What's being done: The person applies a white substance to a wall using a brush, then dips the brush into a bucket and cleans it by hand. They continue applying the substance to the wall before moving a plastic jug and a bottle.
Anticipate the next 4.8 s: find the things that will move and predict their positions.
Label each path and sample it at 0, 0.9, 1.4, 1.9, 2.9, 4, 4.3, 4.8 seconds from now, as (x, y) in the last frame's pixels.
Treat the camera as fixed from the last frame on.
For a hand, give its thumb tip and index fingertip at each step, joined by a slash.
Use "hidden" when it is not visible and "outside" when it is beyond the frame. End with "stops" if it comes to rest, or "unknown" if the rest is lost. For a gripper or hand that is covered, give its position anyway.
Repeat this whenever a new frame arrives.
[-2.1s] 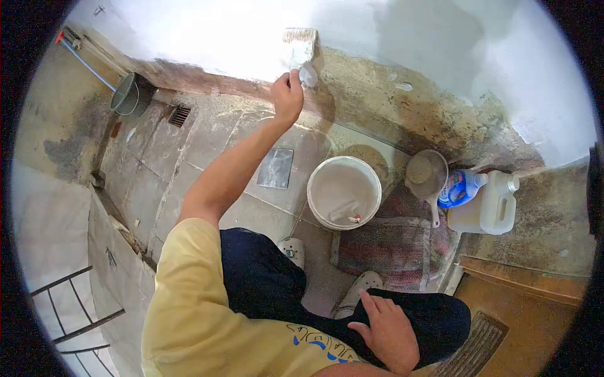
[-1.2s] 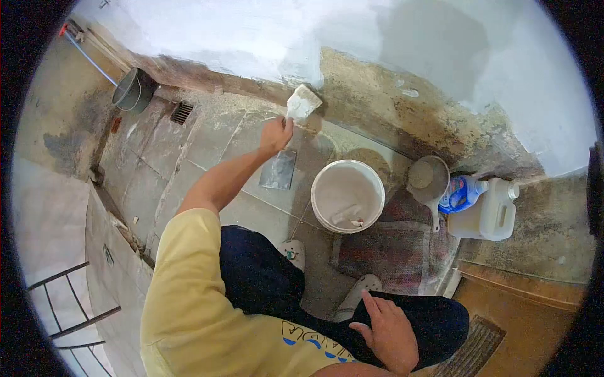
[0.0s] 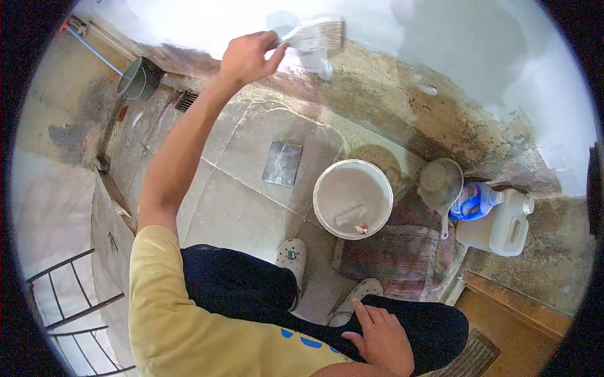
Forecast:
white paint brush: (311, 37) (330, 36) (329, 47) (422, 59) (501, 115) (499, 124) (461, 94) (266, 42)
left hand: (283, 43)/(271, 44) (306, 45)/(292, 45) (300, 57)/(284, 60) (396, 60)/(378, 52) (479, 109)/(467, 98) (474, 115)/(460, 104) (437, 87)/(423, 78) (246, 56)/(236, 58)
right hand: (350, 335)/(360, 303) (353, 339)/(362, 308) (349, 340)/(364, 308) (353, 342)/(371, 310) (354, 347)/(374, 315) (356, 347)/(377, 318) (354, 349)/(373, 321) (357, 341)/(372, 309)

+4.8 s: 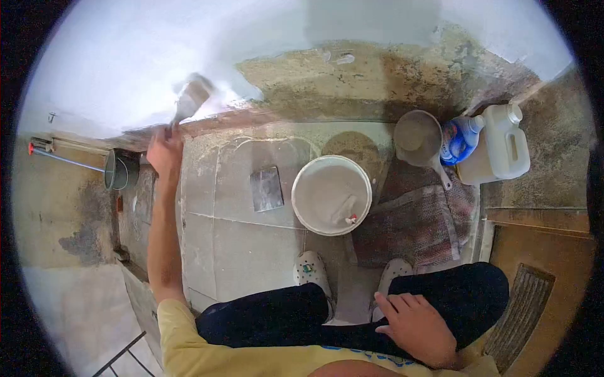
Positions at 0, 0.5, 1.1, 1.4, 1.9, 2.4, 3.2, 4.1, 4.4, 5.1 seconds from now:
white paint brush: (190, 100) (231, 84) (248, 99) (213, 112) (228, 110) (256, 111) (214, 90) (204, 104) (220, 91) (235, 95)
left hand: (180, 120)/(173, 125) (216, 100)/(209, 101) (224, 112)/(218, 112) (203, 126)/(197, 129) (218, 124)/(213, 126) (238, 124)/(232, 124) (198, 112)/(189, 113) (194, 118)/(187, 121) (201, 113)/(194, 113) (216, 114)/(207, 113)

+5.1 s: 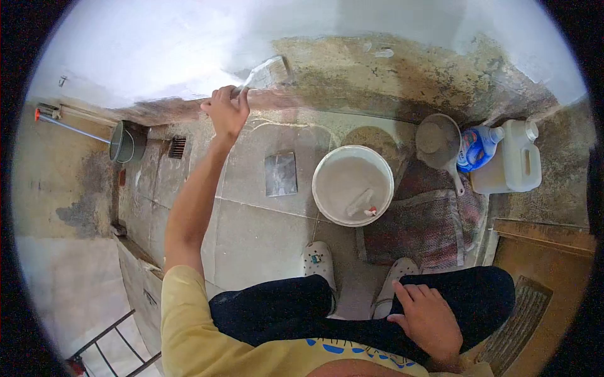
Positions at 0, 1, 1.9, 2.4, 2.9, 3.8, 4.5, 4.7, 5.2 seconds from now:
white paint brush: (265, 73) (359, 183) (361, 193) (344, 179) (342, 168) (333, 74) (494, 107) (510, 115) (533, 109)
left hand: (243, 89)/(233, 87) (345, 187)/(342, 184) (351, 185)/(346, 184) (310, 177)/(311, 167) (312, 169)/(318, 153) (311, 100)/(303, 100) (465, 138)/(470, 129) (482, 132)/(480, 128) (518, 115)/(512, 126)
right hand: (392, 316)/(400, 282) (391, 320)/(399, 286) (399, 325)/(409, 290) (402, 325)/(411, 290) (403, 325)/(412, 290) (399, 323)/(410, 289) (423, 320)/(440, 296) (390, 311)/(408, 277) (548, 298)/(558, 281)

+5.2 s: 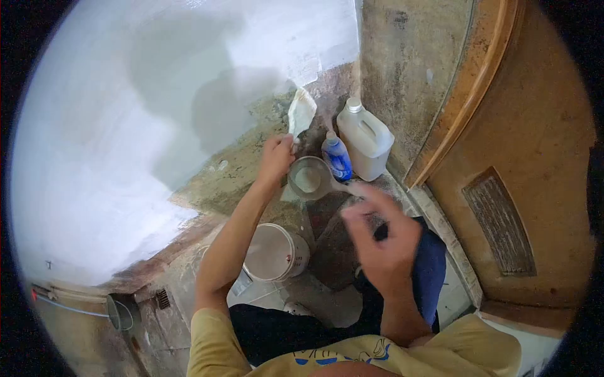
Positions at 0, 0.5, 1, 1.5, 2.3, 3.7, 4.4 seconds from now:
white paint brush: (300, 113) (312, 75) (292, 82) (331, 72) (309, 79) (257, 103) (324, 65)
left hand: (291, 131)/(298, 140) (300, 92)/(302, 103) (282, 100)/(282, 112) (323, 88)/(322, 101) (298, 98)/(298, 108) (246, 120)/(247, 133) (316, 78)/(317, 87)
right hand: (354, 213)/(360, 193) (424, 206)/(412, 203) (388, 225)/(379, 218) (370, 247)/(360, 241) (337, 261)/(329, 255) (331, 269)/(323, 263) (343, 268)/(334, 262)

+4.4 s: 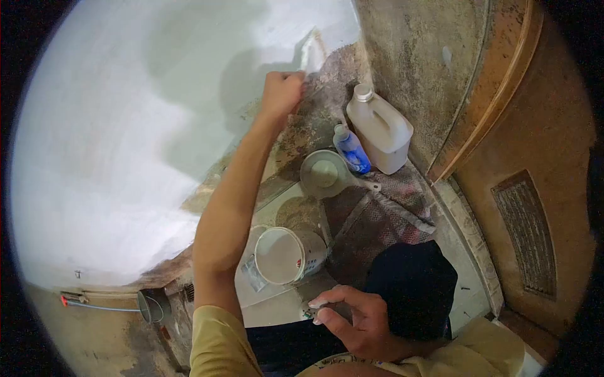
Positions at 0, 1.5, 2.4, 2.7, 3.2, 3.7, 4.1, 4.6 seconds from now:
white paint brush: (311, 54) (242, 112) (220, 205) (258, 257) (271, 255) (283, 254) (290, 253) (269, 253)
left hand: (305, 71)/(308, 82) (229, 135)/(232, 148) (211, 222)/(214, 235) (239, 265)/(234, 270) (288, 250)/(287, 248) (287, 252)/(288, 249) (283, 255)/(283, 252) (254, 268)/(251, 268)
right hand: (322, 310)/(316, 301) (319, 306)/(311, 297) (317, 298)/(310, 293) (307, 298)/(302, 292) (311, 288)/(309, 276) (299, 293)/(297, 281) (305, 297)/(302, 282) (319, 320)/(316, 303)

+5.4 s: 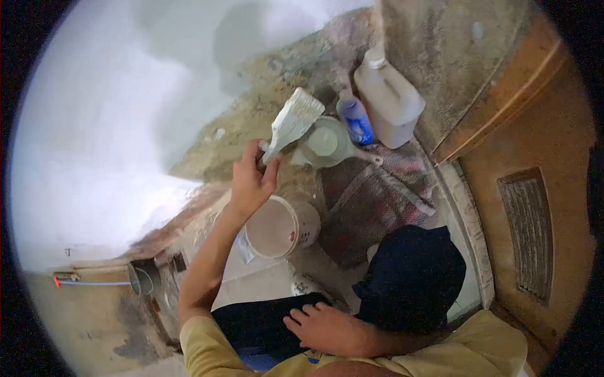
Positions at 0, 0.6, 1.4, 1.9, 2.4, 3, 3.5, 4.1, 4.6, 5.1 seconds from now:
white paint brush: (293, 120) (270, 107) (260, 117) (227, 133) (249, 118) (262, 112) (239, 132) (253, 113) stops
large white plastic jug: (388, 99) (388, 99) (384, 102) (396, 113) (430, 166) (438, 179) stops
blue detergent bottle: (355, 118) (355, 118) (355, 118) (355, 118) (355, 118) (355, 118) (355, 118) (354, 118) (355, 119) (368, 153)
left hand: (276, 155)/(268, 146) (261, 135)/(256, 144) (247, 144)/(245, 152) (220, 160)/(219, 169) (235, 147)/(235, 156) (246, 141)/(246, 151) (228, 160)/(229, 173) (239, 143)/(240, 154) (238, 144)/(238, 157) (242, 144)/(238, 158)
right hand: (306, 332)/(293, 313) (303, 332)/(289, 310) (394, 92)/(403, 75) (408, 110)/(416, 96) (451, 177)/(462, 162) (451, 177)/(467, 160) (352, 166)/(362, 152) (361, 132)/(371, 121) (360, 130)/(371, 118) (378, 170)/(386, 158)

